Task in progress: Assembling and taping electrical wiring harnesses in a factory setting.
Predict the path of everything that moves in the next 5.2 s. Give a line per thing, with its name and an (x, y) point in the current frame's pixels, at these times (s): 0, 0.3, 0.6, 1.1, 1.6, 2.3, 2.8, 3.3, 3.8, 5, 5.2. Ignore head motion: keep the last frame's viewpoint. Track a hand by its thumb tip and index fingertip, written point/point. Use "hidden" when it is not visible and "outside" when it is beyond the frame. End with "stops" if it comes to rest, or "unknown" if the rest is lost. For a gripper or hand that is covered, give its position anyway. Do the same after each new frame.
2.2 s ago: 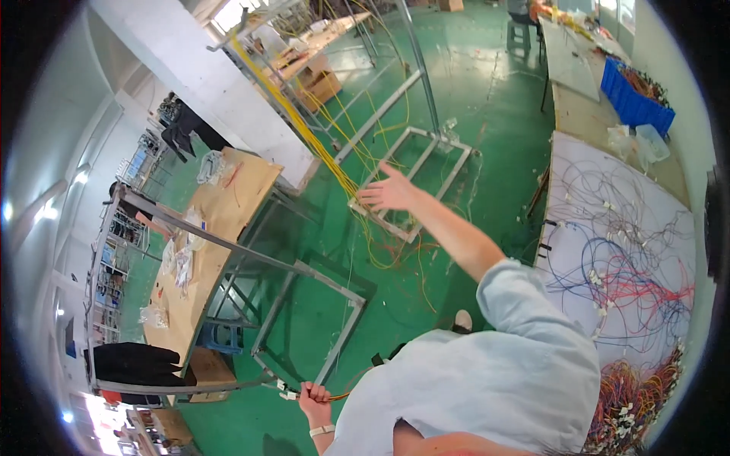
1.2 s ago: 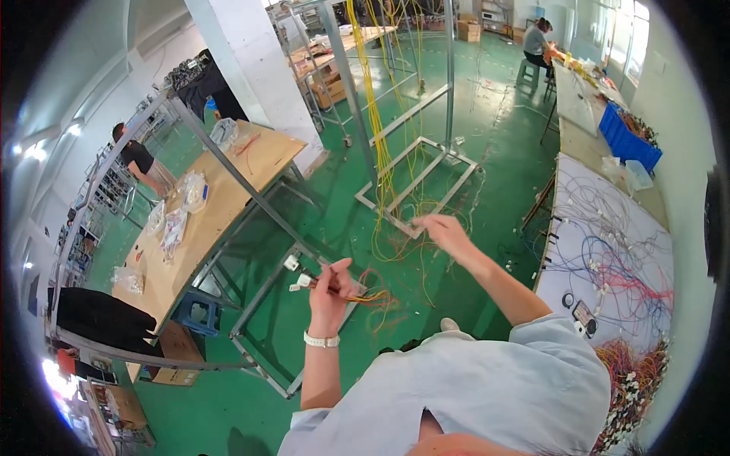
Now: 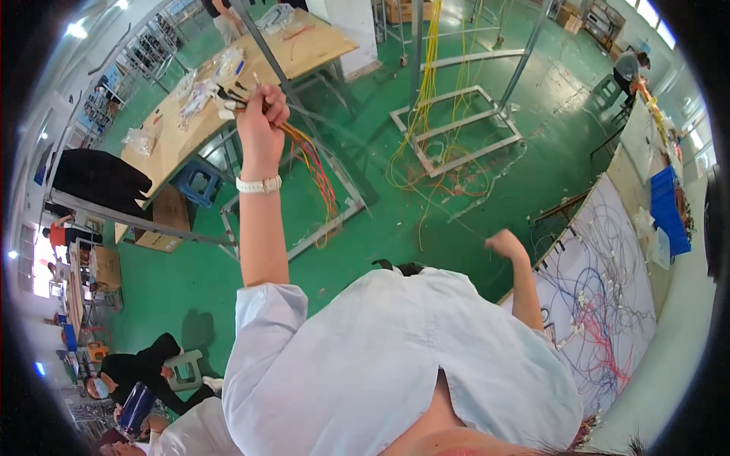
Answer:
multicolored wire harness bundle: (299, 142) (341, 123) (410, 136) (447, 128) (411, 113) (418, 123) (388, 80) (359, 98) (403, 153) (394, 131) (394, 132)
left hand: (263, 86)/(268, 93) (316, 54)/(322, 64) (395, 47)/(410, 58) outside/(415, 1) (232, 40)/(233, 54) (395, 74)/(405, 90) outside (263, 18)/(267, 25) (350, 100)/(355, 113) (372, 98)/(375, 99) (370, 99)/(374, 101)
right hand: (486, 247)/(490, 248) (419, 152)/(424, 113) (385, 97)/(380, 112) (427, 173)/(417, 140) (499, 148)/(503, 163) (424, 159)/(454, 113) (378, 155)/(374, 131) (391, 159)/(391, 168) (460, 113)/(454, 119) (401, 172)/(411, 165) (410, 169)/(420, 160)

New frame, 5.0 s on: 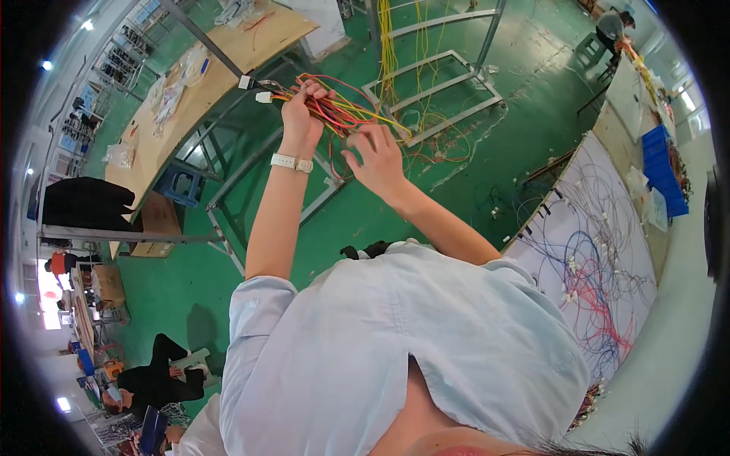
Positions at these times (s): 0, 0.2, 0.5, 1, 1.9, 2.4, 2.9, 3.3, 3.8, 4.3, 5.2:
multicolored wire harness bundle: (333, 112) (334, 113) (333, 112) (346, 105) (362, 110) (363, 110) (346, 117) (358, 141) (357, 144) (360, 149) (370, 166)
left hand: (307, 82)/(310, 83) (306, 83)/(309, 85) (308, 85)/(308, 85) (325, 82)/(327, 81) (335, 99)/(343, 94) (347, 105)/(363, 103) (334, 93)/(340, 95) (348, 94)/(355, 96) (343, 101)/(350, 102) (354, 107)/(359, 108) (357, 131)/(368, 134)
right hand: (346, 153)/(355, 145) (355, 148)/(364, 138) (361, 142)/(367, 139) (351, 153)/(350, 161) (352, 147)/(348, 141) (363, 134)/(357, 128) (379, 134)/(388, 121) (379, 137)/(362, 147) (387, 135)/(405, 137) (360, 173)/(353, 163) (376, 137)/(374, 136)

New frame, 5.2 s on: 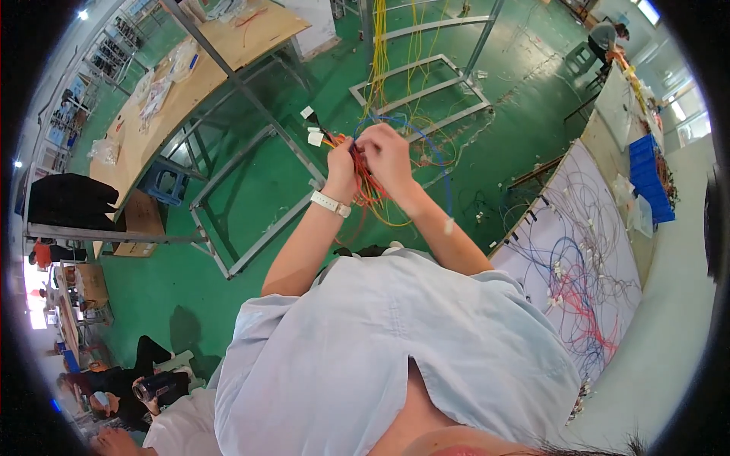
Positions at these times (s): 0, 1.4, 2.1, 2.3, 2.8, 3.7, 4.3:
multicolored wire harness bundle: (360, 171) (465, 190) (424, 399) hidden hidden hidden hidden
left hand: (348, 135)/(359, 139) (470, 165)/(476, 180) (411, 192)/(412, 199) (413, 185)/(415, 190) (453, 246)/(451, 251) (366, 140)/(370, 142) (385, 120)/(393, 122)
right hand: (367, 142)/(366, 141) (459, 211)/(469, 205) (439, 399)/(441, 401) (446, 425)/(449, 429) outside (501, 196)/(521, 188) outside

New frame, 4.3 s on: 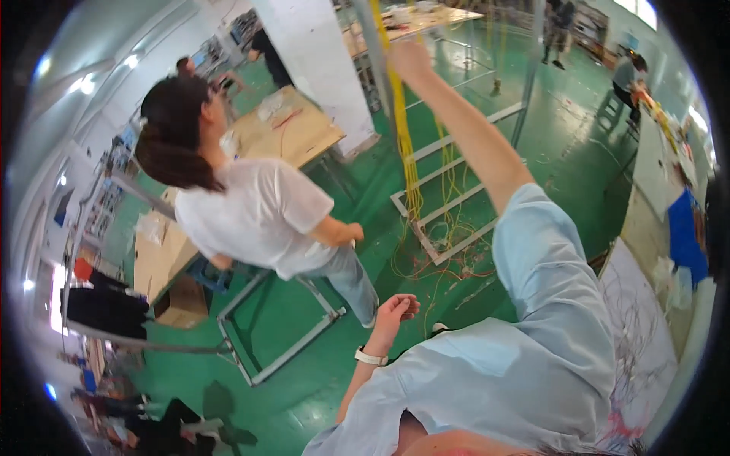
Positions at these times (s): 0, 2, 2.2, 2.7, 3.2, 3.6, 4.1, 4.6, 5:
long yellow wire: (397, 85) (486, 371) (519, 344) (425, 345) (503, 363) (504, 361) (458, 360) (523, 342) (534, 342)
left hand: (405, 300)/(414, 298) (413, 334)/(407, 332) (457, 364)/(449, 374) (318, 214)/(321, 226) (468, 353)/(482, 348) (465, 365)/(462, 372) (471, 353)/(465, 351) (539, 334)/(531, 327) (577, 318)/(574, 313)
right hand: (386, 55)/(398, 59) (597, 413)/(594, 407) (493, 362)/(485, 356) (485, 401)/(478, 399) (474, 381)/(473, 375) (472, 370)/(470, 361) (467, 360)/(474, 352) (523, 356)/(517, 355) (520, 361)/(514, 362)

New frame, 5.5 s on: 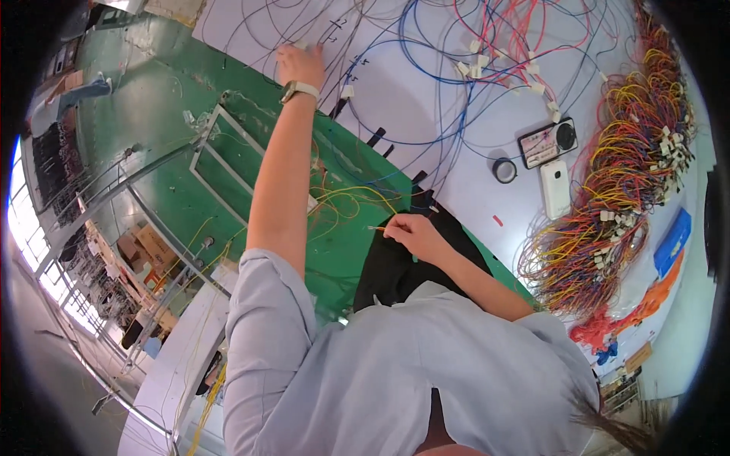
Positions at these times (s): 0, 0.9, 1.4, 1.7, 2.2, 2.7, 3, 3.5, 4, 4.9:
long yellow wire: (359, 190) (380, 276) (342, 432) outside outside outside (293, 426) (283, 356) (300, 378) (363, 400)
white connector with dark wires: (300, 47) (289, 122) outside outside outside outside (267, 426) (268, 366) (261, 400) (326, 419)
left hand: (320, 45)/(291, 48) (294, 121)/(288, 111) outside/(283, 451) outside/(283, 449) outside outside/(263, 443) (235, 427)/(259, 405) (270, 370)/(277, 358) (257, 390)/(268, 386) (327, 409)/(323, 403)
right hand: (390, 230)/(391, 234) (416, 262)/(417, 259) outside/(325, 447) outside outside outside (282, 430)/(283, 430) (289, 352)/(288, 340) (375, 211)/(377, 226) (400, 296)/(388, 280)

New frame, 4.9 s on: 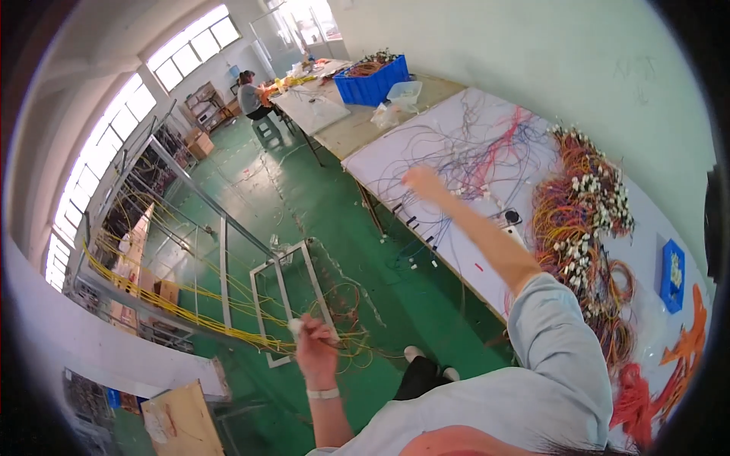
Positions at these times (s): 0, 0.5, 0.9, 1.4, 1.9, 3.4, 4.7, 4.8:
long yellow wire: (348, 340) (376, 310) (365, 318) (357, 295) (364, 296) (411, 233) (385, 260) (381, 260)
white connector with dark wires: (297, 327) (385, 274) (350, 277) (357, 231) (367, 240) (442, 220) (415, 239) (411, 242)
red wire with white connector: (496, 148) (496, 148) (496, 148) (496, 148) hidden (495, 182) (443, 228) (436, 235)
left hand: (307, 320)/(312, 305) (390, 276)/(396, 278) (348, 282)/(360, 278) (367, 234)/(379, 236) (378, 244)/(384, 246) (451, 222)/(456, 231) (428, 235)/(432, 243) (426, 239)/(429, 247)
right hand: (419, 177)/(416, 178) (410, 271)/(404, 275) (461, 88)/(457, 83) (386, 351)/(386, 351) (377, 316)/(361, 289) (512, 199)/(519, 201) (442, 236)/(439, 239) (440, 229)/(443, 229)

